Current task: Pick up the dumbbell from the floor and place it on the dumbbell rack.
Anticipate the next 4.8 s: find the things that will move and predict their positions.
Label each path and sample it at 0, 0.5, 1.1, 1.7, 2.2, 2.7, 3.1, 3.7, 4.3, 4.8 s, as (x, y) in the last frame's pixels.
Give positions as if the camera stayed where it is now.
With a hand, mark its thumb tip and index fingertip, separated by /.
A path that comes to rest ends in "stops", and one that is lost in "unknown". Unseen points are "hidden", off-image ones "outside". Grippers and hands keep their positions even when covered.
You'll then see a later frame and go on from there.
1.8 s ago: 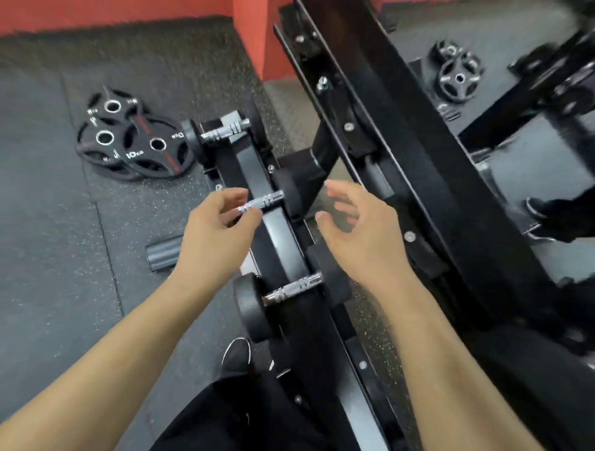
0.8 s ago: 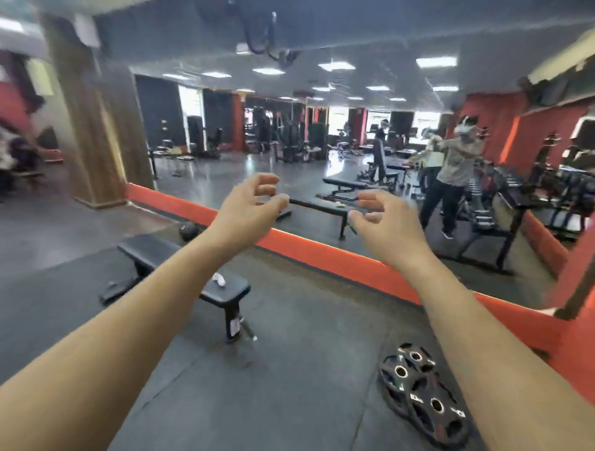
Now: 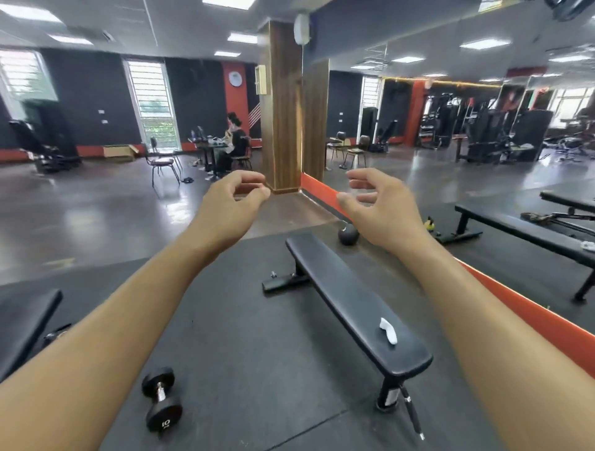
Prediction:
black 10 kg dumbbell: (162, 399) (162, 399) (162, 399) (162, 399) (162, 399) (162, 399) (162, 399) (162, 399) (156, 396) (65, 317)
left hand: (266, 187)/(270, 178) (200, 160)/(198, 156) (166, 133)/(164, 128) (102, 119)/(101, 115) (25, 157)/(17, 154) (85, 269)/(80, 275) (114, 335)/(111, 346) (149, 397)/(142, 428) (159, 401)/(154, 412) (90, 318)/(84, 320)
right hand: (339, 195)/(343, 175) (238, 160)/(236, 150) (193, 137)/(191, 129) (122, 120)/(118, 114) (41, 154)/(30, 150) (82, 266)/(69, 273) (114, 324)/(102, 331) (152, 383)/(137, 378) (150, 382)/(137, 389) (57, 301)/(11, 313)

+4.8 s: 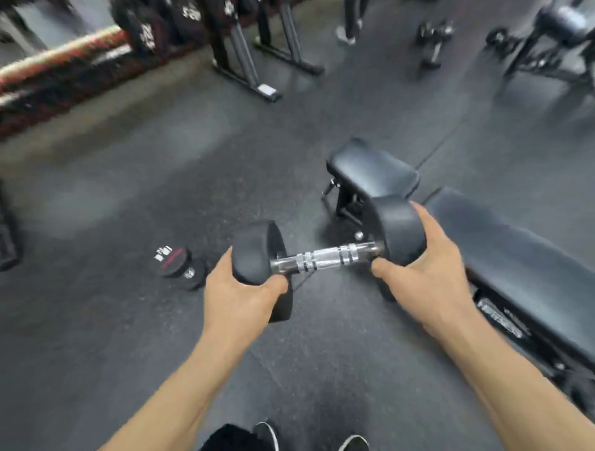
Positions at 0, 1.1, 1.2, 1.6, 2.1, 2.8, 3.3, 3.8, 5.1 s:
black 10 kg dumbbell: (327, 258) outside outside outside outside outside (1, 77) outside hidden
left hand: (282, 279)/(271, 263) outside outside outside outside outside (5, 78)/(12, 94) outside unknown
right hand: (372, 260)/(397, 201) outside outside outside outside outside (7, 72)/outside outside unknown

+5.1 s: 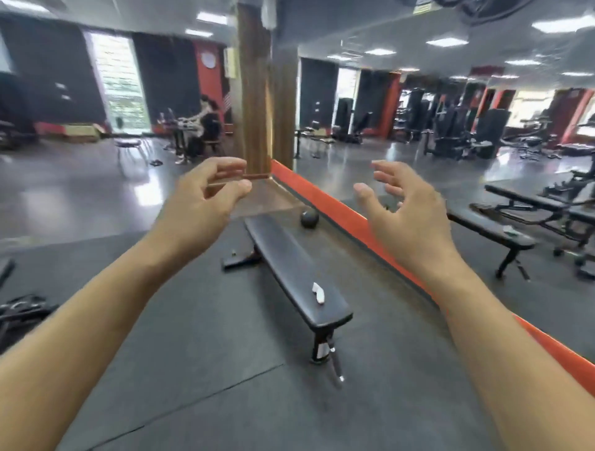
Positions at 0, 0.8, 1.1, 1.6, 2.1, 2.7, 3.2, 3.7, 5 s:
black 12.5 kg dumbbell: hidden outside outside outside outside outside outside (17, 420) hidden
left hand: (246, 181)/(252, 163) (64, 193)/(60, 187) (5, 227)/(2, 225) outside outside outside outside (22, 438)/outside unknown
right hand: (357, 185)/(367, 163) (102, 181)/(102, 171) (41, 215)/(38, 208) outside outside/(21, 438) outside outside (20, 398)/outside unknown

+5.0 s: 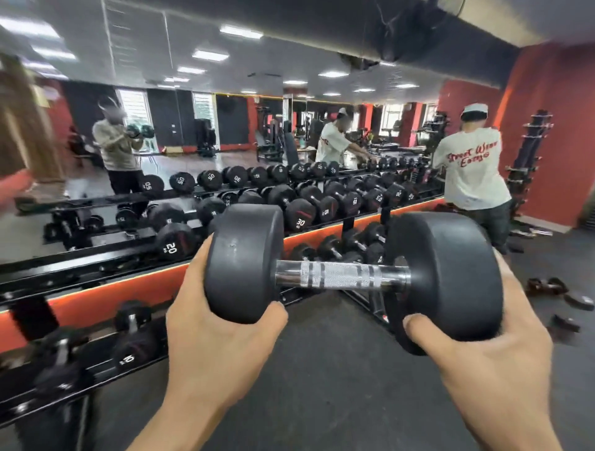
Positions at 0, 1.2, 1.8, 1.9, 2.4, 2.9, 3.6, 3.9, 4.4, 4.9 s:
black 12.5 kg dumbbell: (342, 276) (232, 244) (231, 281) (231, 281) (233, 284) (235, 274) hidden hidden hidden hidden
left hand: (280, 307)/(230, 238) (223, 255)/(210, 260) (235, 293)/(229, 309) (236, 292)/(230, 310) (243, 292)/(240, 304) (219, 281)/(215, 288) (190, 223)/(179, 221) (241, 235)/(238, 224) outside unknown

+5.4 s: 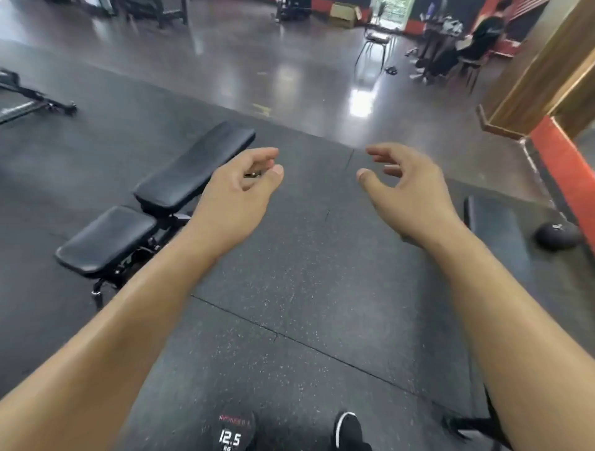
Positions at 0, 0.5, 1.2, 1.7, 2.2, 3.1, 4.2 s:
black 12.5 kg dumbbell: (232, 434) (232, 434) (232, 434) (232, 434) (232, 434) (239, 440) outside
left hand: (279, 165)/(283, 150) (168, 213)/(161, 206) (39, 351)/(29, 347) (131, 368)/(113, 402) (217, 395)/(207, 438) (228, 404)/outside outside
right hand: (364, 170)/(367, 149) (211, 195)/(199, 179) (75, 307)/(53, 295) (135, 339)/(113, 339) (211, 388)/(188, 388) (230, 408)/(230, 396) outside

